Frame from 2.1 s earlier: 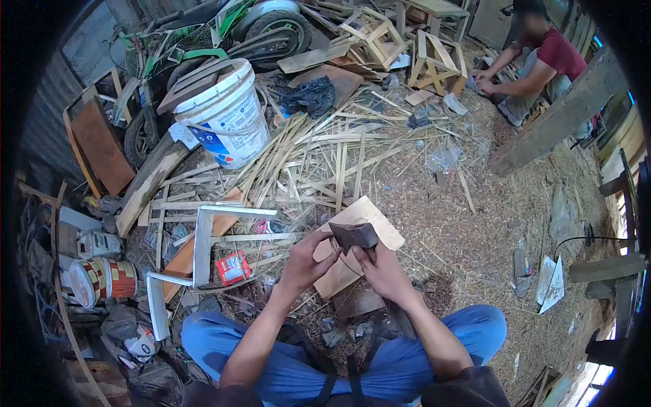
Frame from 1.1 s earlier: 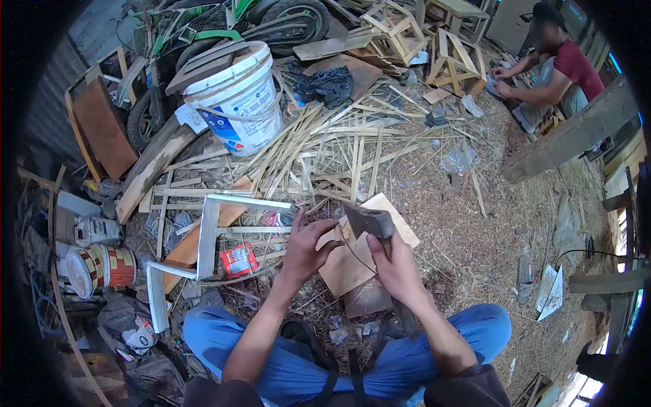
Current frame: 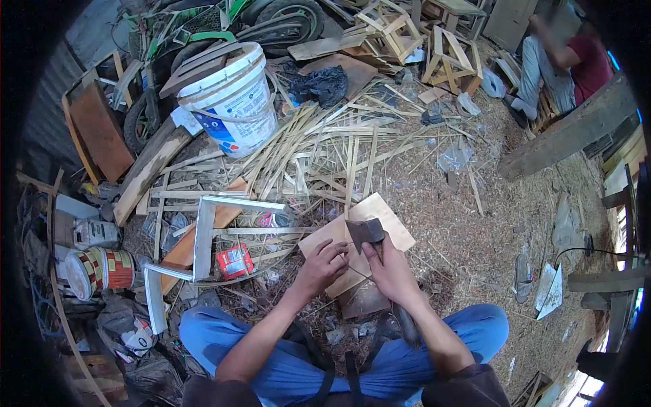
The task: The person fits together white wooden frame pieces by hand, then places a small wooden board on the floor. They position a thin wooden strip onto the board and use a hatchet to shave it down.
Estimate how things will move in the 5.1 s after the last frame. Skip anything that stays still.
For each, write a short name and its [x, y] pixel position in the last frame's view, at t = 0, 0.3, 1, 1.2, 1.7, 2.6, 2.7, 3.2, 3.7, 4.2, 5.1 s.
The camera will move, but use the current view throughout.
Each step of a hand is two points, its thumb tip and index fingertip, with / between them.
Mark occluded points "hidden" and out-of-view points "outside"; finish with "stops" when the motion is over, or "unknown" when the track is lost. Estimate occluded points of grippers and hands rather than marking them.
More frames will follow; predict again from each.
hatchet with dark handle: [376, 247] [372, 251] [390, 236] [394, 236] [406, 235] [377, 232] [375, 234] [375, 224] [363, 219] [336, 226] [372, 243]
thin wooden strip: [343, 236] [341, 239] [346, 232] [349, 233] [349, 231] [348, 229] [345, 228] [344, 228] [338, 231] [332, 232] [323, 225]
left hand: [346, 270]/[347, 258] [344, 280]/[341, 269] [345, 254]/[344, 245] [351, 252]/[352, 242] [357, 253]/[350, 232] [359, 261]/[348, 233] [359, 262]/[347, 232] [360, 268]/[344, 231] [351, 268]/[333, 237] [342, 267]/[331, 238] [316, 240]/[313, 229]
right hand: [364, 245]/[374, 237] [363, 248]/[373, 244] [375, 240]/[381, 239] [375, 246]/[381, 240] [383, 244]/[386, 238] [370, 255]/[380, 244] [368, 254]/[377, 245] [369, 247]/[376, 236] [358, 244]/[363, 233] [346, 246]/[352, 236] [370, 246]/[380, 226]

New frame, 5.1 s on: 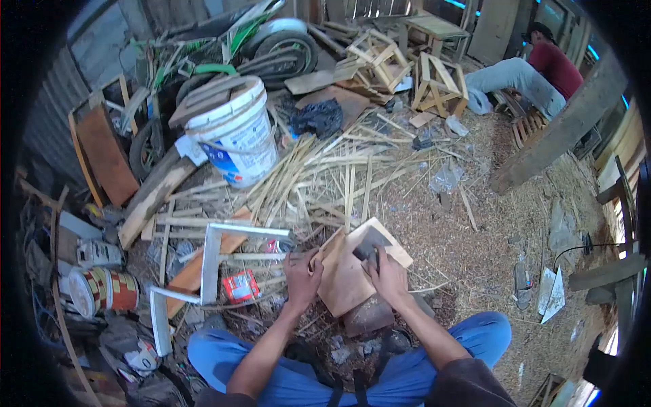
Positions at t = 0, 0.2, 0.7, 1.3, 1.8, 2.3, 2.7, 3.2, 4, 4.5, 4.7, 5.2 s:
thin wooden strip: [325, 247] [327, 237] [345, 259] [358, 253] [356, 250] [364, 258] [364, 257] [362, 258] [361, 259] [362, 261] [361, 262] [338, 251]
left hand: [320, 262]/[317, 252] [316, 251]/[314, 240] [343, 257]/[344, 249] [354, 265]/[344, 236] [352, 264]/[343, 237] [349, 267]/[351, 257] [351, 267]/[348, 258] [348, 267]/[347, 257] [349, 270]/[347, 262] [349, 274]/[348, 266] [349, 273]/[347, 264] [324, 262]/[326, 253]
right hand: [370, 265]/[379, 246] [369, 275]/[372, 257] [364, 268]/[366, 250] [371, 254]/[372, 247] [367, 254]/[370, 247] [369, 260]/[371, 251] [366, 263]/[369, 257] [365, 263]/[366, 256] [370, 264]/[368, 258] [371, 266]/[368, 259] [374, 266]/[367, 258] [352, 259]/[354, 247]

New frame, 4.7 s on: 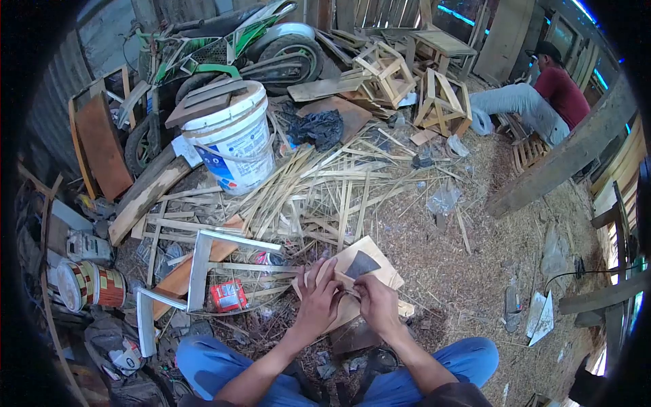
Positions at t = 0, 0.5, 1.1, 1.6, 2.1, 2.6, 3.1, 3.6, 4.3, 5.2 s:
hatchet with dark handle: [359, 278] [359, 278] [359, 278] [359, 278] [359, 278] [365, 291] [366, 289] [376, 284] [367, 299] [381, 271]
thin wooden strip: [353, 285] [330, 273] [341, 262] [348, 266] [343, 272] [339, 259] [332, 271] [344, 276] [341, 282] [335, 266]
left hand: [340, 295]/[338, 287] [316, 282]/[318, 274] [320, 274]/[319, 261] [323, 276]/[322, 266] [319, 284]/[321, 274] [307, 269]/[307, 266] [313, 284]/[312, 276] [329, 300]/[332, 284] [333, 311]/[333, 286] [330, 273]/[333, 260]
right hand: [365, 290]/[359, 282] [344, 282]/[347, 270] [369, 268]/[376, 256] [371, 265]/[378, 254] [365, 269]/[374, 256] [360, 278]/[377, 254] [363, 304]/[374, 284] [374, 276]/[372, 278] [359, 302]/[364, 301] [375, 280]/[386, 261]

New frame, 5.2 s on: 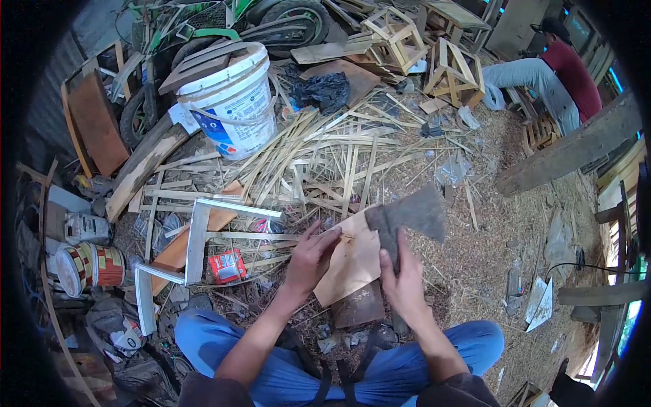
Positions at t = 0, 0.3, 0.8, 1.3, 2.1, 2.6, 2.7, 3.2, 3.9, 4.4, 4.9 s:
hatchet with dark handle: [391, 244] [374, 256] [378, 247] [366, 257] [370, 243] [372, 241] [369, 246] stops
thin wooden strip: [340, 236] [338, 235] [333, 231] [332, 241] [328, 244] [338, 260] [350, 275] [347, 273] [349, 261] [344, 251] [576, 217]
left hand: [335, 244]/[338, 230] [333, 243]/[335, 232] [332, 231]/[331, 222] [333, 239]/[335, 232] [315, 232]/[313, 225] [317, 235]/[312, 224] [331, 253]/[326, 238] [335, 262]/[335, 256] [336, 244]/[335, 231] [312, 233]/[313, 229] [568, 186]/[561, 181]
right hand: [384, 254]/[395, 233] [372, 268]/[379, 247] [376, 254]/[385, 234] [364, 271]/[370, 250] [370, 256]/[377, 239] [375, 258]/[380, 240] [376, 251]/[381, 236] [378, 250]/[380, 243] [369, 243]/[371, 238] [371, 233]/[376, 228] [610, 205]/[608, 197]

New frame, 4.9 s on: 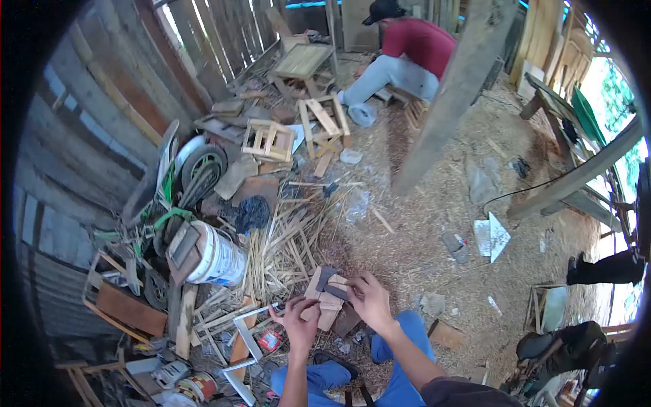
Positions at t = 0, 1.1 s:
thin wooden strip: [328, 304] outside
left hand: [315, 304]/[314, 302] outside
right hand: [351, 288]/[352, 283] outside

